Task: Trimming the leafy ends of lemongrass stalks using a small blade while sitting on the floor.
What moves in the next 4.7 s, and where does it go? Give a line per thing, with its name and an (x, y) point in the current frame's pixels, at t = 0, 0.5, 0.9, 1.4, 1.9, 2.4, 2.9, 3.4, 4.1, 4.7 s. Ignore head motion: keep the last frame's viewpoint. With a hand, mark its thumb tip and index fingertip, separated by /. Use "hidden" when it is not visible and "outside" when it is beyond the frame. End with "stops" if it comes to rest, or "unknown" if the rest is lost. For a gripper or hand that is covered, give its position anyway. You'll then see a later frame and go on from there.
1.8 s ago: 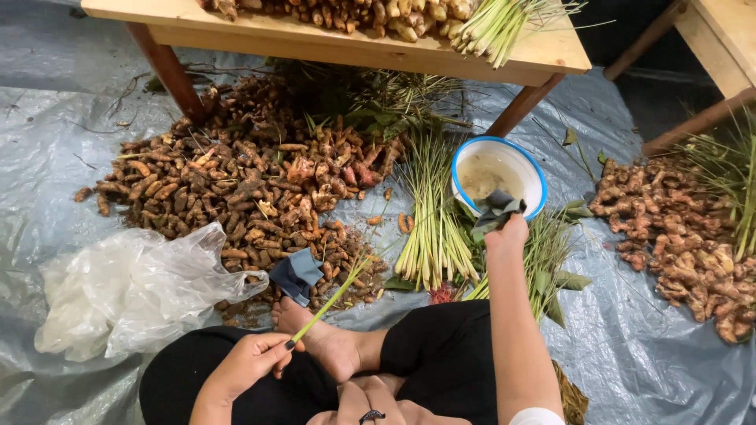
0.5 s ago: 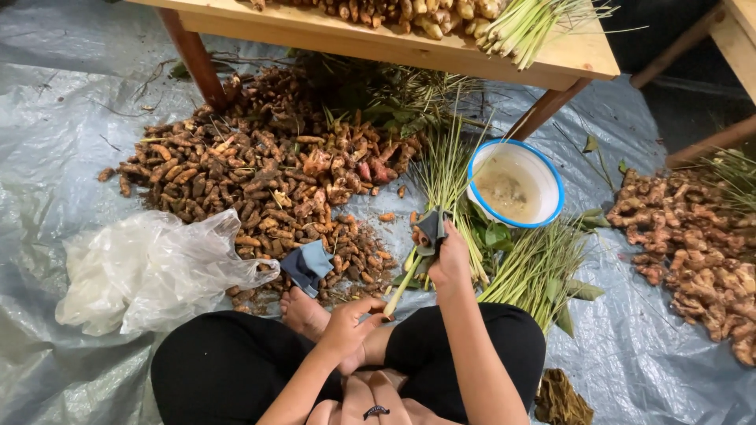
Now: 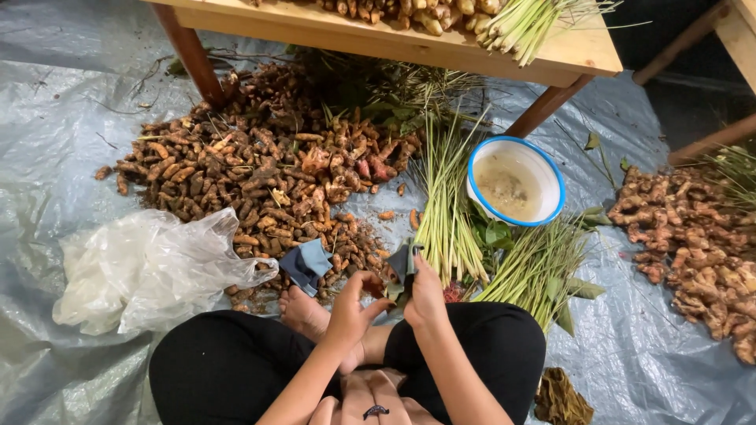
dark grey cloth: (402, 272) (392, 301) (384, 296) (388, 305) (391, 303) (391, 308) (401, 279) (419, 271) (464, 245) (446, 262)
lemongrass stalk: (426, 216) (430, 194) (395, 187) (382, 186) (363, 182) (405, 194) (438, 232) (420, 270) (396, 284) (381, 272)
left hand: (390, 304)/(378, 280) (388, 278)/(394, 259) (392, 267)/(401, 268) (394, 263)/(401, 250) (388, 249)/(394, 255) (392, 270)/(396, 266) (389, 304)/(393, 313) (360, 328)/(365, 339) (304, 347)/(308, 361) (326, 328)/(334, 337)
right hand: (417, 255)/(403, 256) (404, 286)/(393, 275) (390, 292)/(380, 293) (395, 296)/(389, 285) (404, 290)/(398, 285) (397, 291)/(395, 291) (416, 274)/(414, 266) (434, 254)/(426, 255) (479, 226)/(471, 226) (464, 256)/(454, 252)

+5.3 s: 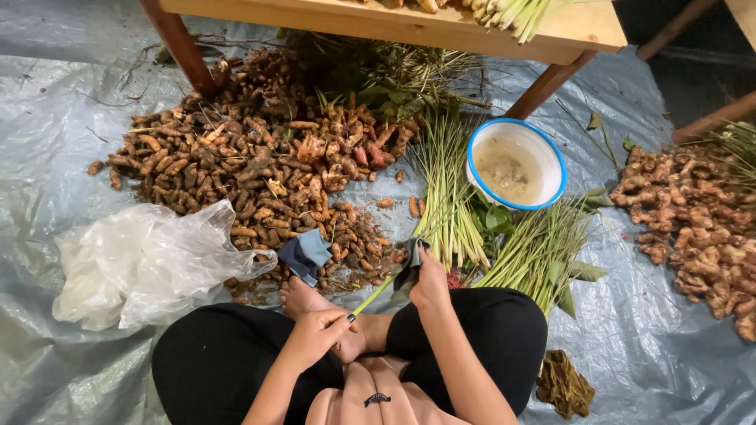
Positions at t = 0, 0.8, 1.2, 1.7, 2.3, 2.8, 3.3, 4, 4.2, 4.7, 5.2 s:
dark grey cloth: (410, 262) (472, 226) (393, 261) (429, 233) (403, 257) (379, 269) (370, 289) (376, 293) (374, 298) (389, 258) (407, 250)
lemongrass stalk: (408, 262) (346, 270) (397, 227) (431, 229) (432, 201) (371, 175) (337, 177) (366, 170) (348, 170) (416, 213) (406, 250)
left hand: (347, 322)/(355, 330) (282, 333)/(292, 344) (350, 296)/(361, 304) (368, 322)/(379, 304) (389, 298)/(389, 290) (363, 255)/(375, 245) (361, 237)/(370, 248) (374, 255)/(376, 258) (372, 259)/(374, 261) (376, 287)/(376, 284) (355, 316)/(359, 321)
right hand: (421, 248)/(412, 245) (487, 216)/(479, 209) (413, 247)/(397, 247) (445, 215)/(435, 212) (413, 240)/(405, 236) (381, 268)/(371, 272) (379, 284)/(370, 272) (377, 281)/(370, 281) (378, 281)/(369, 285) (404, 262)/(395, 251) (422, 234)/(411, 232)

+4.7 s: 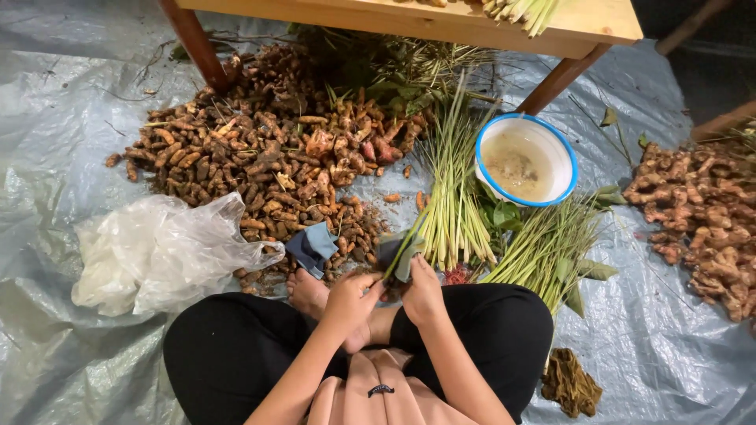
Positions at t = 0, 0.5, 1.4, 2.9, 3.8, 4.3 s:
dark grey cloth: (398, 255) (416, 248) (512, 206) (385, 284) (381, 302) (389, 295)
lemongrass stalk: (425, 210) (416, 247) (378, 286) (392, 206) (347, 190) (325, 186)
left hand: (385, 283)/(385, 280) (363, 311)/(367, 316) (312, 345)/(321, 352) (379, 265)/(377, 256) (374, 265)/(384, 258) (368, 256)/(376, 253)
right hand: (413, 259)/(404, 248) (431, 232)/(420, 229) (536, 198)/(526, 193) (393, 277)/(385, 265) (390, 300)/(379, 287) (397, 301)/(391, 297)

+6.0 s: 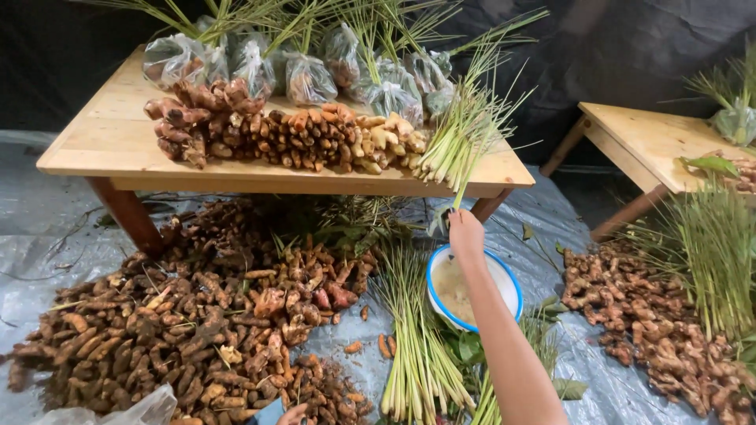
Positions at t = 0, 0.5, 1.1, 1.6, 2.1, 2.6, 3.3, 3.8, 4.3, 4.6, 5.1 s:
dark grey cloth: (441, 221) (432, 179) (416, 270) (451, 344) (433, 353) (425, 355) (409, 360) (400, 362) (399, 364) (402, 366) (384, 366)
lemongrass stalk: (475, 144) (464, 121) (466, 133) hidden hidden hidden hidden hidden hidden hidden hidden
lemongrass stalk: hidden hidden hidden hidden hidden hidden (389, 307) (395, 310) (381, 324) (368, 340) (395, 352)
right hand: (453, 212)/(451, 215) (445, 164)/(446, 175) (421, 271)/(415, 261) (463, 348)/(453, 342) (439, 346)/(438, 338) (426, 344)/(431, 333) (414, 354)/(414, 343) (403, 357)/(398, 342) (402, 357)/(399, 344) (410, 352)/(403, 352) (406, 363)/(400, 359)

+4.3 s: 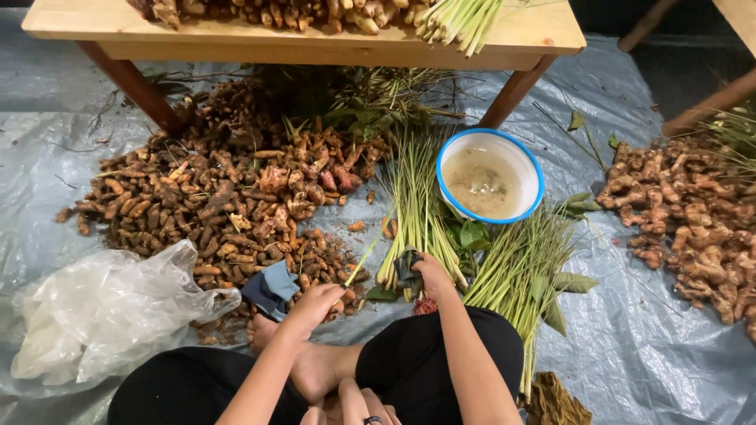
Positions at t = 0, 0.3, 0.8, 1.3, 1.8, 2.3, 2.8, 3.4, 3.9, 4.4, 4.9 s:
dark grey cloth: (408, 272) (409, 273) (387, 269) (340, 301) (368, 270) (428, 226) (362, 282) (379, 262) (356, 290) (360, 296) (330, 316)
lemongrass stalk: (383, 229) (366, 242) (391, 255) (363, 258) (368, 267) (346, 295) (348, 253) (389, 243) (379, 228) (380, 216) (302, 206)
left hand: (345, 289)/(351, 293) (303, 327)/(316, 336) (336, 339)/(346, 338) (328, 331)/(326, 335) (308, 352)/(317, 359) (273, 370)/(281, 378) (320, 324)/(328, 324) (333, 354)/(342, 350) (345, 340)/(347, 350) (320, 306)/(321, 292) (316, 267)/(327, 276)
right hand: (411, 266)/(411, 254) (419, 261)/(412, 261) (409, 269)/(402, 265) (348, 295)/(340, 289) (378, 260)/(373, 253) (443, 220)/(434, 213) (380, 272)/(368, 270) (394, 249)/(383, 242) (366, 275)/(355, 277) (367, 283)/(364, 277) (337, 311)/(329, 309)

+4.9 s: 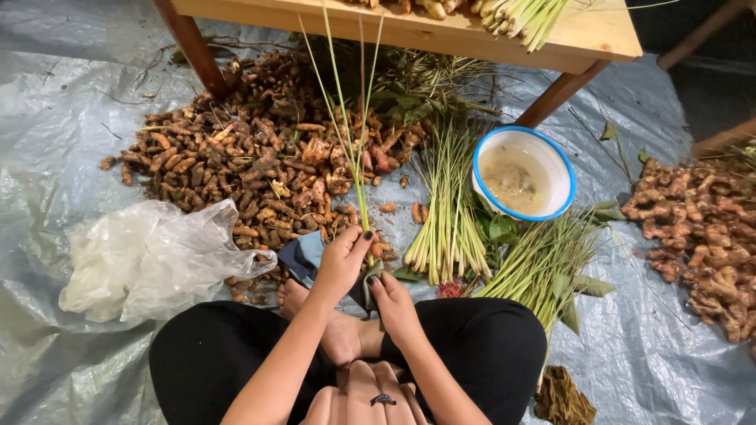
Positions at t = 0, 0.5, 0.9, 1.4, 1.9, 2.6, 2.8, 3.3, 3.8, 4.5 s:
dark grey cloth: (367, 287) (375, 289) (386, 289) (385, 284) (395, 292) (384, 264) (397, 239) (423, 200) (490, 174) (385, 237)
lemongrass stalk: (357, 177) (351, 174) (370, 171) (364, 172) (362, 179) (411, 213) (409, 215) (406, 216) (367, 244) (416, 186)
left hand: (369, 234)/(377, 245) (368, 230)/(376, 234) (380, 249)/(388, 261) (387, 246)/(387, 254) (384, 262)/(388, 264) (368, 297)/(372, 297) (360, 297)/(366, 291) (334, 299)/(343, 299) (304, 318)/(312, 324) (372, 267)/(375, 262)
right hand: (375, 283)/(367, 280) (382, 292)/(373, 284) (399, 274)/(388, 266) (395, 286)/(382, 281) (410, 281)/(405, 270) (393, 256)/(392, 244) (402, 227)/(399, 216) (434, 188)/(431, 180) (510, 167)/(499, 160) (399, 223)/(394, 216)

